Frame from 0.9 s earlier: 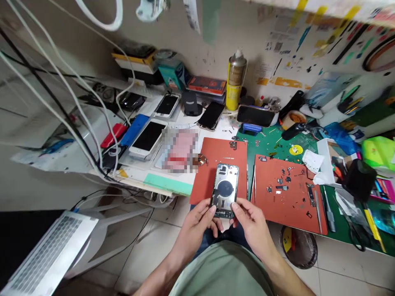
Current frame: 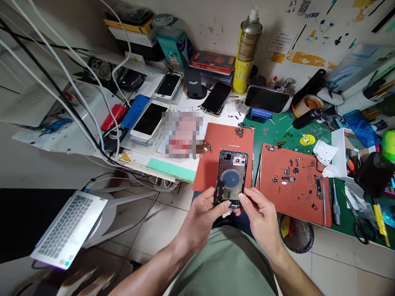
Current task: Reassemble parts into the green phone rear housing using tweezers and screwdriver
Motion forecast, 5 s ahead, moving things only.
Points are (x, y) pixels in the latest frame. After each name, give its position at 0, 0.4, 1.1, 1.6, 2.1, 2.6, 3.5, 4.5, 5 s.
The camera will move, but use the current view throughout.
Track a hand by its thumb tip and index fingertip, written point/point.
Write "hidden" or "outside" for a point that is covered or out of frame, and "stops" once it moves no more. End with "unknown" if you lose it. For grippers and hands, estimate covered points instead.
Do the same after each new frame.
left hand: (235, 201)/(234, 194) (235, 200)/(234, 194) (232, 198)/(233, 187) (231, 199)/(232, 187) (231, 197)/(232, 187) (230, 196)/(231, 186) (229, 198)/(232, 191) (228, 198)/(229, 200) (228, 198)/(229, 202)

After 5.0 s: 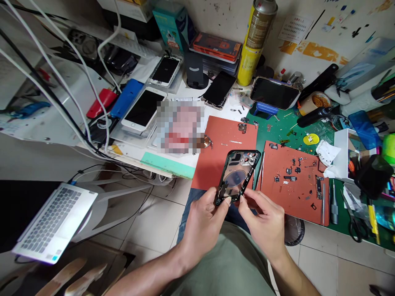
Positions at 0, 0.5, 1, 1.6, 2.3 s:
green phone rear housing: (237, 177) (233, 172) (234, 172) (233, 172) (229, 194)
left hand: (230, 198)/(230, 202) (234, 196)/(234, 189) (235, 203)/(237, 187) (233, 198)/(233, 188) (196, 205)/(205, 161)
right hand: (243, 197)/(238, 194) (243, 197)/(240, 194) (244, 197)/(242, 194) (244, 199)/(241, 196) (257, 189)/(250, 198)

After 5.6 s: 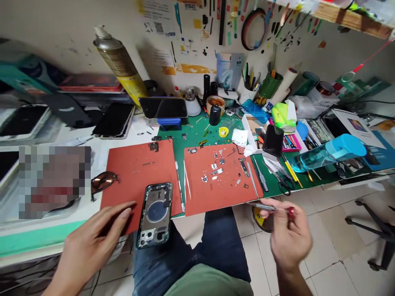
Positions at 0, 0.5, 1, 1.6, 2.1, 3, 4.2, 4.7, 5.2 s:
green phone rear housing: (156, 215) (156, 215) (156, 215) (156, 215) (156, 215) (156, 215) (155, 220) (165, 218) (166, 220)
silver precision screwdriver with red cap: (273, 208) (245, 205) (242, 201) (231, 205) (181, 213) (180, 216) (181, 248) (174, 250) (172, 230)
left hand: (129, 215)/(134, 208) (134, 208)/(137, 209) (132, 212)/(136, 210) (132, 215)/(138, 214) (143, 216)/(150, 210) (144, 215)/(150, 218) (129, 216)/(152, 199) (135, 222)/(157, 197) (141, 208)/(159, 194)
right hand: (276, 207)/(276, 208) (240, 204)/(256, 196) (236, 202)/(250, 196) (228, 202)/(243, 197) (180, 212)/(197, 203) (175, 215)/(191, 204) (186, 236)/(198, 225) (178, 238)/(188, 227) unknown

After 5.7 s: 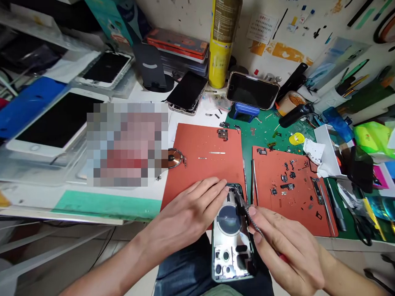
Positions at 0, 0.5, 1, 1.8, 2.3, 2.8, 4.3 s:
silver precision screwdriver with red cap: (253, 220) (247, 219) (246, 220) (243, 221) (240, 217) (238, 212) (239, 216)
right hand: (257, 235)/(246, 247) (249, 248)/(236, 248) (249, 248)/(234, 249) (244, 248)/(238, 237) (242, 252)/(231, 232) (239, 255)/(232, 231) (234, 250)/(232, 232)

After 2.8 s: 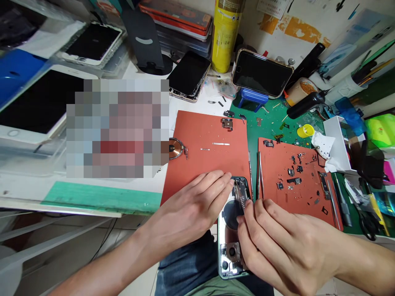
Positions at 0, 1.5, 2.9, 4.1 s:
green phone rear housing: (235, 225) (235, 225) (231, 218) (237, 213)
silver precision screwdriver with red cap: (244, 207) (245, 211) (386, 256) (280, 227)
left hand: (216, 200)/(232, 185) (215, 200)/(232, 185) (204, 217)/(234, 185) (225, 223)/(235, 212)
right hand: (246, 252)/(237, 227) (239, 246)/(237, 227) (354, 265)/outside (287, 221)/(288, 216)

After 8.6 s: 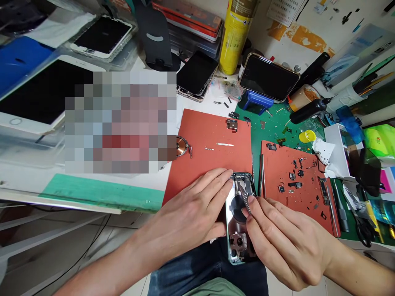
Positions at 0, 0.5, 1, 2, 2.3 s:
right hand: (262, 248)/(245, 225) (253, 246)/(241, 223) (241, 229)/(237, 220) (242, 240)/(234, 220) (239, 243)/(232, 222)

